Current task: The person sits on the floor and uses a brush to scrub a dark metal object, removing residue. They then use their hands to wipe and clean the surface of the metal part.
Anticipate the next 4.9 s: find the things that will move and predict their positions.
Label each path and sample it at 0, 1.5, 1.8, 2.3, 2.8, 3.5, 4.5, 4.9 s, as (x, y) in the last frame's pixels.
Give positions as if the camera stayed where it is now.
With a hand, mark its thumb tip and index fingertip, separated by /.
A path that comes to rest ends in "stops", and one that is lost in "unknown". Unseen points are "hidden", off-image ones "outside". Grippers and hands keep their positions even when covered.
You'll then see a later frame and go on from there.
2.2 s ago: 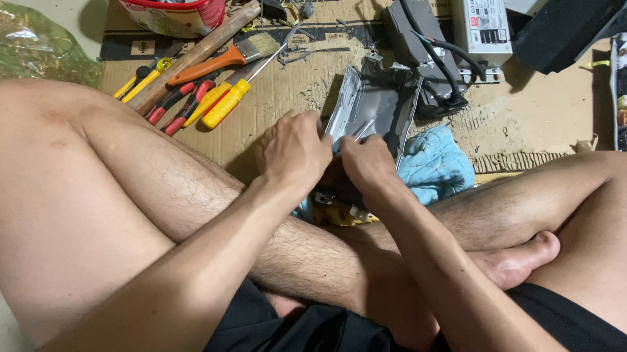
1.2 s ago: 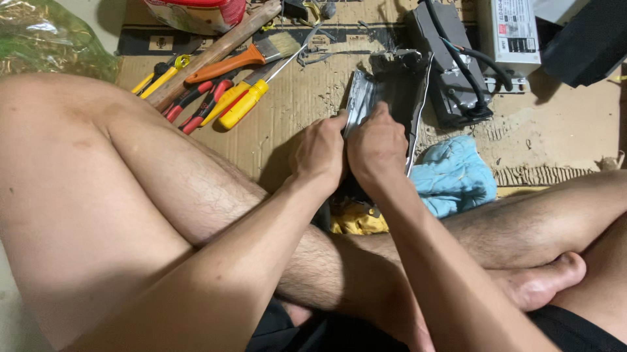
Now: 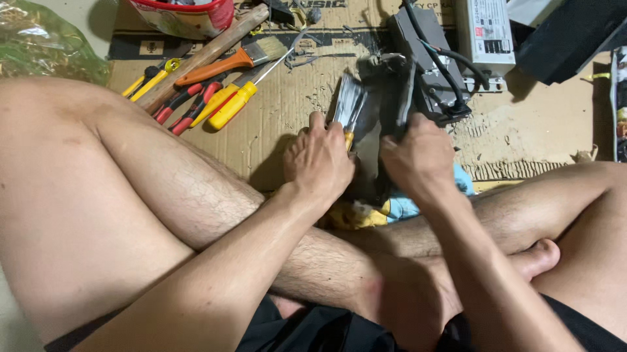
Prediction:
dark gray metal casing: (372, 127) (377, 117) (381, 116) (373, 120) (371, 120) (370, 126) (377, 132) (377, 133)
yellow utility knife: (349, 137) (297, 108) (301, 104) hidden hidden hidden hidden hidden
left hand: (344, 158)/(333, 145) (282, 122)/(296, 125) (290, 116)/(304, 112) (276, 131)/(290, 129) (279, 125)/(287, 126) (291, 138)/(291, 146) (357, 144)/(351, 147) (368, 140)/(362, 136)
right hand: (385, 146)/(399, 141) (387, 127)/(401, 100) (390, 120)/(407, 99) (384, 124)/(393, 100) (380, 126)/(390, 103) (378, 130)/(392, 112) (389, 141)/(403, 146) (388, 144)/(403, 146)

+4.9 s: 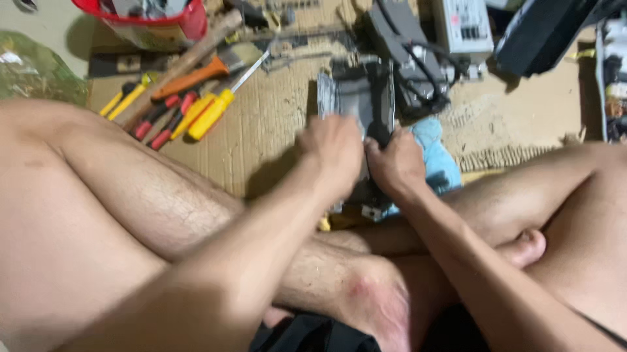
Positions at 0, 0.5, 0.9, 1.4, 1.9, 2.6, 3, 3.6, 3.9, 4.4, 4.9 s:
left hand: (347, 138)/(342, 134) (341, 158)/(334, 138) (336, 126)/(332, 128) (338, 145)/(333, 140) (343, 142)/(340, 137) (340, 140)/(338, 139) (339, 126)/(338, 121) (343, 103)/(343, 103) (346, 99)/(347, 105) (344, 130)/(343, 136) (343, 130)/(342, 132)

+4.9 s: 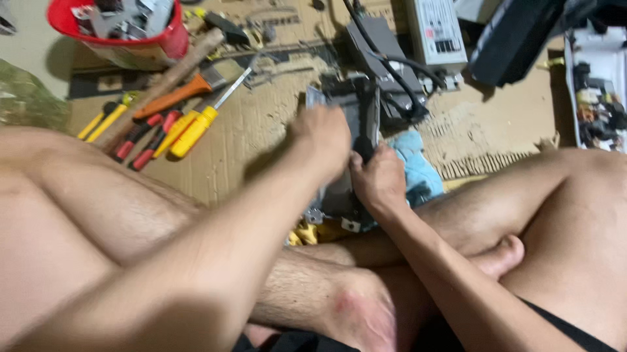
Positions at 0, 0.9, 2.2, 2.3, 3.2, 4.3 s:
dark gray metal casing: (351, 149) (336, 156) (339, 143) (338, 141) (329, 144) (333, 142)
left hand: (332, 144)/(331, 146) (316, 154)/(310, 143) (313, 168)/(317, 157) (310, 173)/(316, 165) (308, 148)/(314, 145) (310, 146)/(309, 139)
right hand: (355, 155)/(371, 160) (349, 180)/(355, 163) (367, 119)/(320, 133) (361, 118)/(320, 135) (342, 113)/(300, 134) (348, 106)/(310, 129)

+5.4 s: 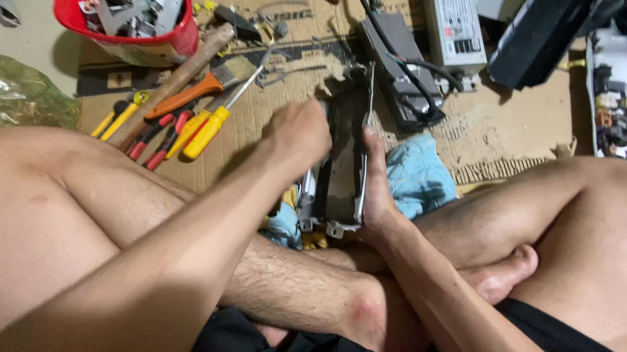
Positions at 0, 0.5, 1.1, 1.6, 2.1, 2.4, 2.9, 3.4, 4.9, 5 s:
dark gray metal casing: (341, 154) (338, 145) (346, 138) (347, 139) (345, 138) (343, 139) (345, 140) (343, 142) (346, 145) (348, 146)
left hand: (312, 138)/(314, 143) (262, 129)/(254, 130) (235, 160)/(262, 151) (249, 157)/(256, 159) (250, 169)/(251, 171) (252, 169)/(254, 175) (249, 173)/(256, 176) (243, 175)/(252, 179) (254, 176)/(265, 176) (251, 181)/(260, 178)
right hand: (363, 119)/(320, 137) (345, 114)/(333, 136) (289, 171)/(292, 127) (298, 168)/(288, 139) (292, 167)/(288, 145) (291, 167)/(286, 144) (292, 167)/(287, 146) (291, 170)/(286, 148) (295, 173)/(288, 150) (296, 172)/(289, 150)

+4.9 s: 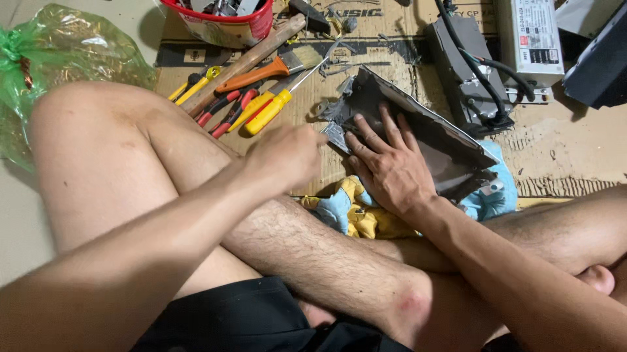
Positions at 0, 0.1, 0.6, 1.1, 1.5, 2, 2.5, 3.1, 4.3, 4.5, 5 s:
left hand: (314, 156)/(321, 158) (310, 160)/(316, 160) (311, 172)/(314, 172) (305, 150)/(311, 157) (310, 155)/(314, 161) (313, 157)/(315, 160) (324, 165)/(324, 171) (316, 164)/(318, 168) (314, 157)/(317, 163) (319, 157)/(322, 157) (321, 156)/(321, 161)
right hand: (351, 160)/(347, 137) (352, 159)/(348, 137) (352, 160)/(349, 143) (351, 165)/(352, 145) (363, 162)/(361, 147) (355, 168)/(360, 152) stops

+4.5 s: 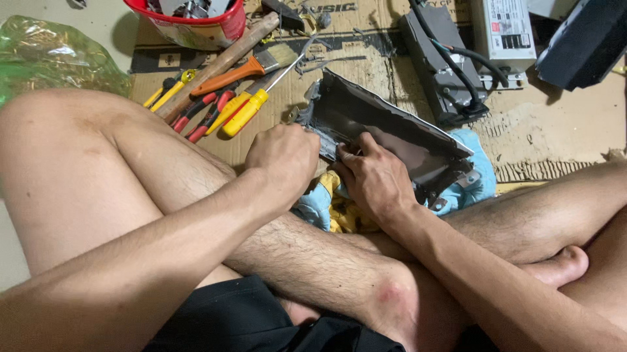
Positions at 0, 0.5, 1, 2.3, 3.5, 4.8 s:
dark gray metal casing: (382, 137) (385, 138) (385, 137) (382, 139) (384, 137) (388, 121)
left hand: (297, 155)/(301, 155) (298, 153)/(300, 159) (294, 158)/(300, 162) (311, 173)/(315, 181) (298, 184)/(300, 182) (271, 146)/(275, 150)
right hand: (335, 166)/(337, 150) (335, 168)/(338, 149) (334, 167)/(335, 150) (359, 171)/(358, 161) (356, 171)/(364, 163) (347, 159)/(365, 151)

